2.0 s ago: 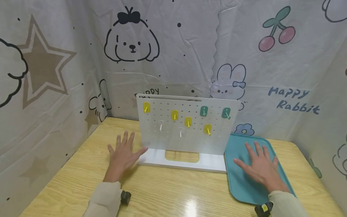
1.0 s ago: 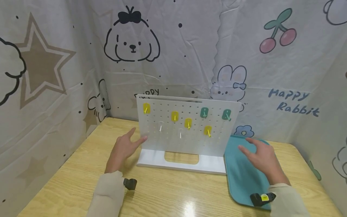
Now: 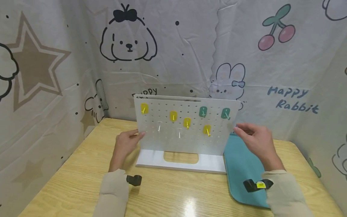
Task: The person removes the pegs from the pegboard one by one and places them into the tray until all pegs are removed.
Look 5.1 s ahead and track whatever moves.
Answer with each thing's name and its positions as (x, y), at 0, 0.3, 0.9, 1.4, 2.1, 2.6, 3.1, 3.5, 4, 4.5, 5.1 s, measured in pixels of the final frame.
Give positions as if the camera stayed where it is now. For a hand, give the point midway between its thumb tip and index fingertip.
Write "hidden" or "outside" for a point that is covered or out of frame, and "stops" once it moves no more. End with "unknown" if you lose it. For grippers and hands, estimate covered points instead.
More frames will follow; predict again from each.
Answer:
green peg hook: (226, 113) (226, 113) (226, 113) (226, 113) (233, 113) (246, 121) (246, 128) (242, 134) (238, 138) (236, 144) (236, 145)
right hand: (233, 126) (232, 123) (226, 119) (226, 118) (234, 118) (246, 125) (245, 132) (242, 136) (237, 139) (237, 139) (238, 135)

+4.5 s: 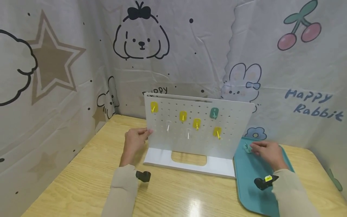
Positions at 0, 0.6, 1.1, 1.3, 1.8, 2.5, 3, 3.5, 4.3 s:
right hand: (248, 143) (250, 139) (248, 137) (245, 137) (232, 138) (218, 138) (215, 138) (216, 138) (222, 137)

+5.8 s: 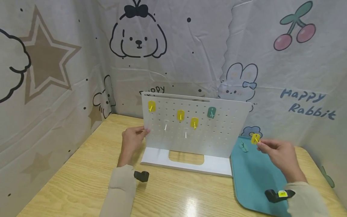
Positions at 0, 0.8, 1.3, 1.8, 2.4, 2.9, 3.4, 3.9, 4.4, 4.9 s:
yellow peg hook: (255, 139) (252, 147) stops
right hand: (254, 141) (251, 147) (253, 145) (254, 139) (247, 132) (234, 128) (220, 123) (211, 118) (210, 118) (213, 117)

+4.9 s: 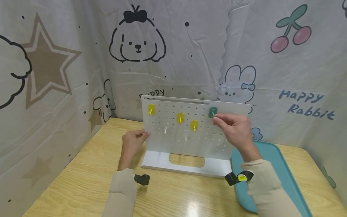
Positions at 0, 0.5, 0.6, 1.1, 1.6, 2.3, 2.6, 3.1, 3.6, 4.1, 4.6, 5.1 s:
green peg hook: (213, 112) (227, 117) (232, 119) (249, 125) (256, 132) (259, 142) (258, 146) (257, 149) stops
right hand: (212, 118) (227, 123) (231, 125) (248, 129) (255, 134) (257, 142) (257, 146) (257, 149) (259, 145) (255, 138) (248, 135) (232, 136)

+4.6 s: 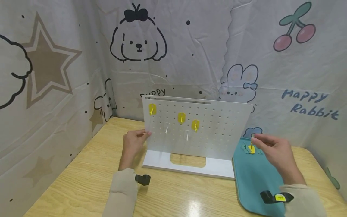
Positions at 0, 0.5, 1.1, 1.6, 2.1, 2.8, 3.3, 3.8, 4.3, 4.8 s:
yellow peg hook: (196, 125) (196, 125) (196, 125) (196, 125) (196, 125) (196, 125) (201, 124) (217, 130) (234, 134) (254, 138)
right hand: (250, 135) (234, 137) (214, 136) (203, 134) (195, 132) (194, 132) (200, 131) (217, 136) (235, 140) (255, 143)

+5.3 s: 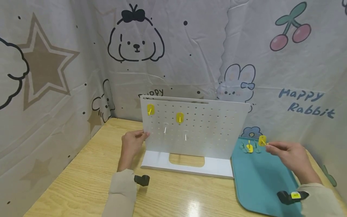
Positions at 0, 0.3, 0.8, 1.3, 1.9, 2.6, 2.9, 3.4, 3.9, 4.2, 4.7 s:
yellow peg hook: (262, 140) (266, 144) (265, 149) (262, 147) stops
right hand: (263, 143) (265, 146) (266, 150) (266, 148) (256, 141) (243, 140) (232, 142) (213, 143) (200, 142) (194, 143) (186, 142)

